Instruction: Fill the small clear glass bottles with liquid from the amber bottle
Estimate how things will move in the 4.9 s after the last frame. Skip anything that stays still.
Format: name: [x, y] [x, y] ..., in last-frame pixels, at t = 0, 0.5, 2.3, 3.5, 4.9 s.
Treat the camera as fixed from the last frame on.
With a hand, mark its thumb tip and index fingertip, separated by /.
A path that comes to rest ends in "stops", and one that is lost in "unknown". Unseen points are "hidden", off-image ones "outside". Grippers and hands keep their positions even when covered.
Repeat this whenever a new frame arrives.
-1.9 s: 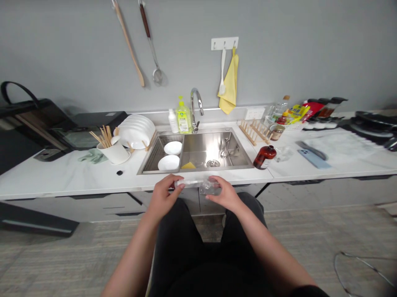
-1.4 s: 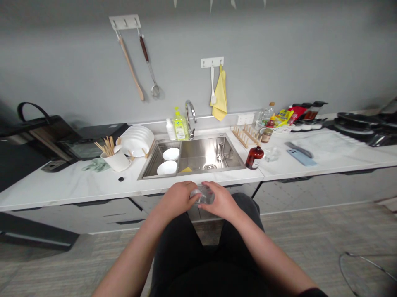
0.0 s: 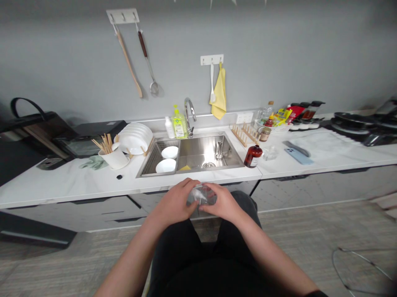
small clear square glass bottle: [205, 196] [203, 197] [101, 173] [104, 177] [104, 177]
white spray pump cap: [195, 194] [194, 194] [94, 172] [106, 166] hidden
small clear square glass bottle: [270, 153] [270, 153] [270, 153] [277, 162] [209, 200]
white spray pump cap: hidden hidden hidden [267, 165] [204, 196]
left hand: [195, 200]/[202, 188] [194, 204]/[203, 190] [113, 177]/[94, 179] [170, 186]/[169, 181] [214, 207]/[209, 177]
right hand: [200, 209]/[200, 186] [199, 211]/[198, 188] [223, 185]/[223, 181] [270, 166]/[282, 160] [202, 217]/[204, 192]

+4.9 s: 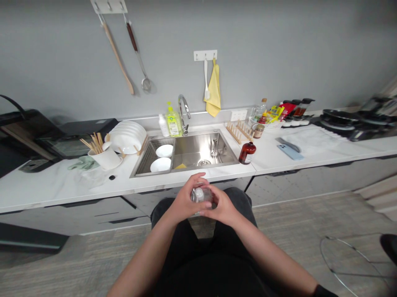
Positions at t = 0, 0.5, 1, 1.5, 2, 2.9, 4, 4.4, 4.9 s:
small clear square glass bottle: [203, 198] [204, 200] [205, 196] [202, 198] [203, 200] [203, 197] [197, 182] [199, 181] [201, 182]
white spray pump cap: [198, 194] [200, 194] [202, 189] [199, 190] [196, 183] [192, 179] [116, 182] [113, 180] [107, 180]
left hand: [209, 204]/[203, 175] [203, 199]/[202, 176] [208, 195]/[203, 175] [207, 196]/[202, 180] [200, 188]/[195, 175] [197, 185]/[191, 172] [123, 177]/[118, 181] [118, 176]/[113, 178] [114, 176]/[103, 175]
right hand: [197, 215]/[199, 190] [198, 214]/[200, 189] [200, 211]/[203, 187] [198, 213]/[201, 188] [199, 213]/[202, 190] [199, 211]/[202, 189] [196, 194]/[200, 179] [199, 193]/[202, 178] [200, 195]/[203, 179]

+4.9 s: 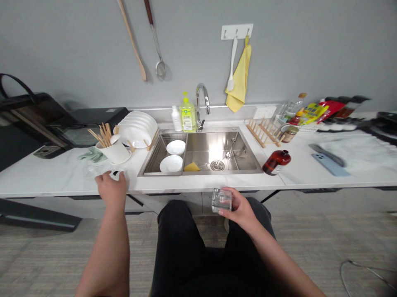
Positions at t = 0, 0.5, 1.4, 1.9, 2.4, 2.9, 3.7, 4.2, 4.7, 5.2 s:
small clear square glass bottle: [222, 200] [214, 202] [194, 197] [189, 177] [196, 139] [199, 137] stops
amber bottle with white label: [276, 163] [276, 163] [278, 162] [273, 158] [226, 142] [215, 144] [214, 146] stops
left hand: [122, 174]/[109, 172] [213, 216]/[208, 187] [199, 210]/[188, 190] [195, 185]/[186, 170] [199, 145]/[195, 134] stops
right hand: [218, 213]/[221, 191] [213, 219]/[213, 192] [267, 167]/[293, 157] [261, 161]/[273, 154] [222, 149]/[224, 137] [211, 149]/[212, 139] [210, 152]/[210, 139] [210, 154]/[209, 142] stops

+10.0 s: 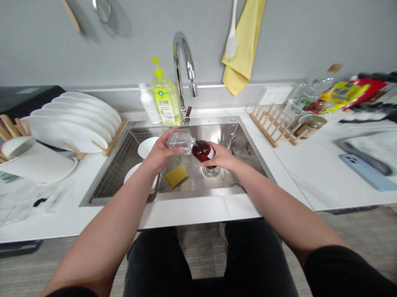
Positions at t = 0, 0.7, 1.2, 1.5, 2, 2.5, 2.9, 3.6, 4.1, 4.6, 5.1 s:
left hand: [185, 151]/[180, 128] [184, 151]/[179, 128] [184, 152]/[178, 128] [185, 152]/[178, 127] [184, 152]/[177, 132] [184, 153]/[178, 131] [184, 153]/[178, 131] [184, 153]/[178, 129] [185, 153]/[175, 129] [185, 153]/[171, 132] [185, 152]/[171, 131]

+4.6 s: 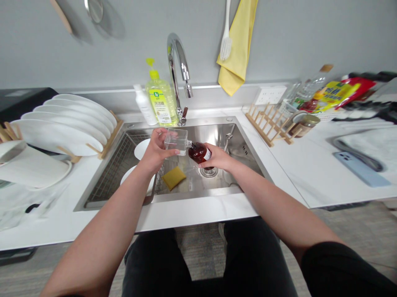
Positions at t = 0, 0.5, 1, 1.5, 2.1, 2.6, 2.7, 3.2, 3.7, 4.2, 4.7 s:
left hand: [181, 154]/[166, 134] [181, 153]/[167, 133] [181, 153]/[167, 132] [181, 153]/[167, 132] [181, 154]/[167, 130] [182, 154]/[167, 129] [182, 154]/[167, 129] [183, 154]/[168, 129] [183, 154]/[169, 128] [184, 153]/[170, 126] [186, 151]/[172, 123]

